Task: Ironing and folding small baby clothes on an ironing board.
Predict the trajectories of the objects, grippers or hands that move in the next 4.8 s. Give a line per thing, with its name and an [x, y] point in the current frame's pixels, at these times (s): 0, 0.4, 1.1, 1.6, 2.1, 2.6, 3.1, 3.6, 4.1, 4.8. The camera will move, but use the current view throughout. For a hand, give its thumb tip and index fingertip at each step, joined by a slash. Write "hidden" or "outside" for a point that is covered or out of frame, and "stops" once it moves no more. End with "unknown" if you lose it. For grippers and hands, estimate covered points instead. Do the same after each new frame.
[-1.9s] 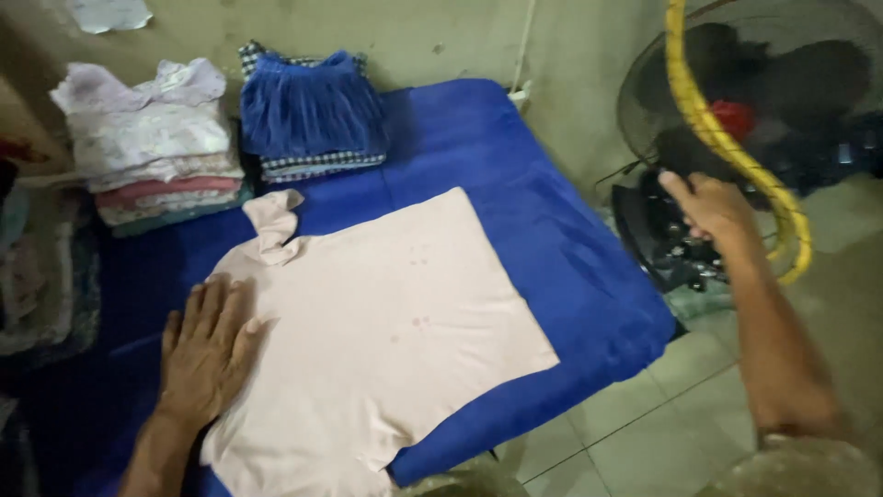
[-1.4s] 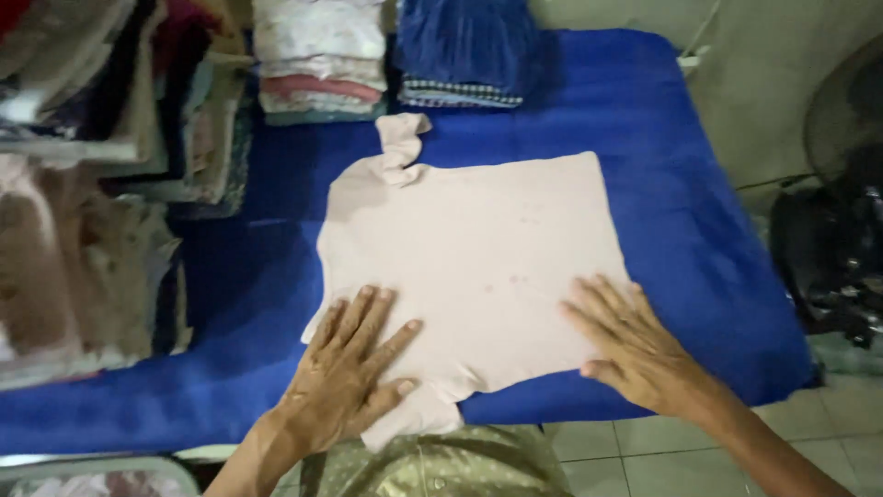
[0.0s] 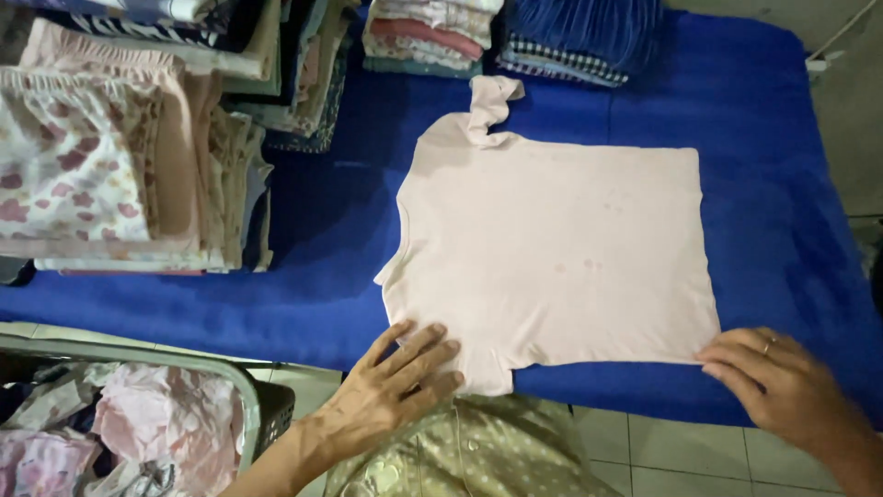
pale pink long-sleeved baby shirt: [545, 255] [543, 231] [544, 229] [543, 225] [546, 224] [548, 223] [556, 228] [559, 222] [548, 228] [547, 229]
left hand: [437, 390]/[461, 371] [426, 265]/[449, 239] [419, 245]/[433, 226] [421, 272]/[425, 231] [421, 273]/[425, 250] [418, 288]/[429, 263] [422, 293]/[433, 276] [455, 267]/[467, 240] [432, 135]/[444, 129] [416, 150]/[430, 140]
right hand: [710, 368]/[701, 353] [706, 271]/[698, 267] [436, 355]/[437, 351] [579, 148]/[574, 145] [557, 99]/[559, 91] [616, 127]/[612, 112] [663, 240]/[648, 235] [648, 229]/[631, 194] [654, 162]/[655, 156] [696, 173]/[681, 170]

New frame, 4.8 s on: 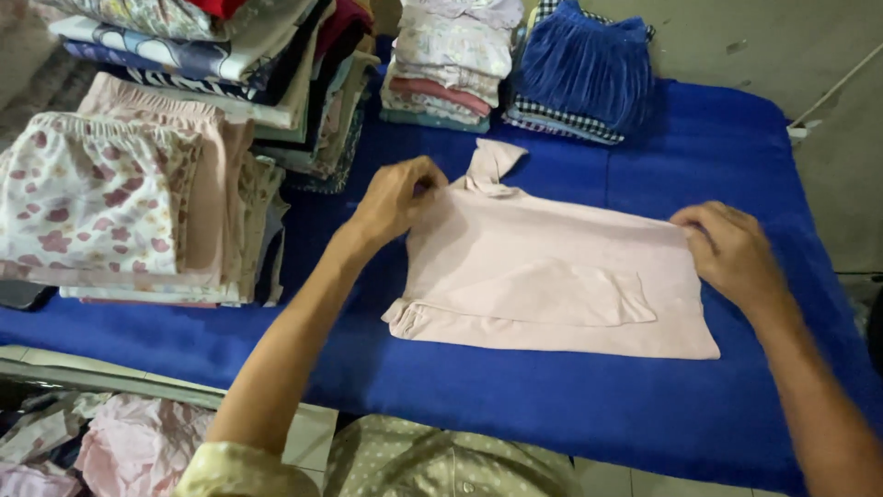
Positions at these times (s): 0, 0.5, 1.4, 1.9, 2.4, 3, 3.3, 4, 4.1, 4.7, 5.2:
pale pink long-sleeved baby shirt: [552, 276] [543, 291] [535, 290] [547, 296] [552, 298] [553, 295] [548, 293] [551, 296] [550, 293] [551, 294] [540, 294]
left hand: [429, 197]/[443, 189] [419, 228]/[425, 218] [417, 240]/[425, 231] [436, 256]/[435, 250] [440, 254]/[443, 241] [449, 231]/[444, 228] [448, 230]/[447, 224] [482, 259]/[493, 236] [501, 284]/[511, 249] [523, 311]/[538, 260] [554, 327]/[568, 286]
right hand: [692, 229]/[678, 225] [594, 202]/[583, 195] [614, 343]/[607, 338] [565, 417]/[527, 420] [701, 311]/[657, 313] [598, 298]/[580, 284] [518, 289]/[518, 286] [628, 260]/[627, 254] [619, 262]/[628, 257] [606, 280]/[615, 232] [617, 275]/[649, 261]

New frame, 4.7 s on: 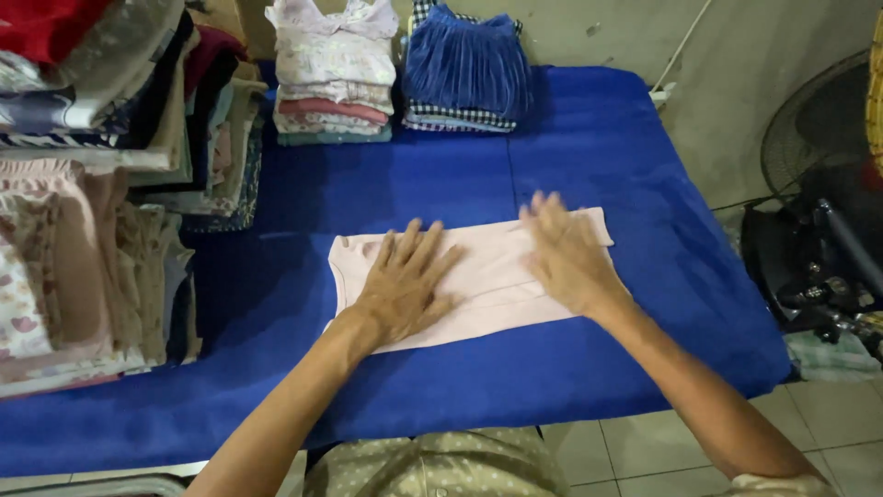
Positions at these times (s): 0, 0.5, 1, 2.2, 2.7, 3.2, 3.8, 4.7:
pale pink long-sleeved baby shirt: [477, 279] [469, 281] [416, 287] [418, 289] [441, 251] [449, 278] [455, 273] [453, 259]
left hand: [455, 301]/[459, 250] [487, 309]/[492, 268] [435, 250]/[421, 221] [448, 240]/[442, 218] [375, 165]/[376, 168] [401, 329]/[400, 325] [405, 216]/[397, 208] [431, 242]/[425, 204]
right hand: [524, 255]/[522, 210] [534, 248]/[559, 230] [461, 209]/[444, 192] [480, 285]/[482, 254] [485, 180]/[481, 169] [508, 346]/[496, 326] [508, 205]/[511, 202] [458, 251]/[449, 208]

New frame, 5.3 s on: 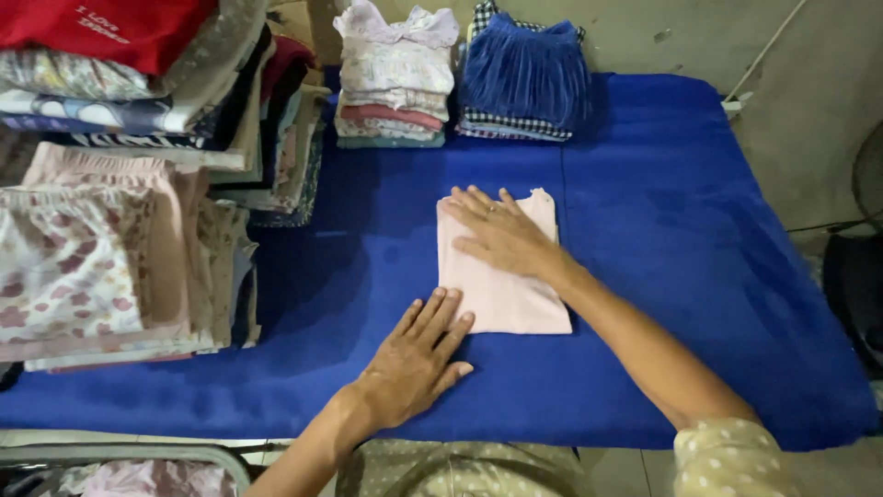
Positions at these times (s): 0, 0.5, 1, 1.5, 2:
pale pink long-sleeved baby shirt: [502, 268] [501, 269] [501, 254] outside [401, 32]
left hand: [468, 367]/[473, 316] [441, 237]/[425, 238] [456, 230]/[447, 175] outside outside
right hand: [456, 242]/[442, 203] [539, 232]/[562, 231] [543, 207]/[541, 168] outside outside

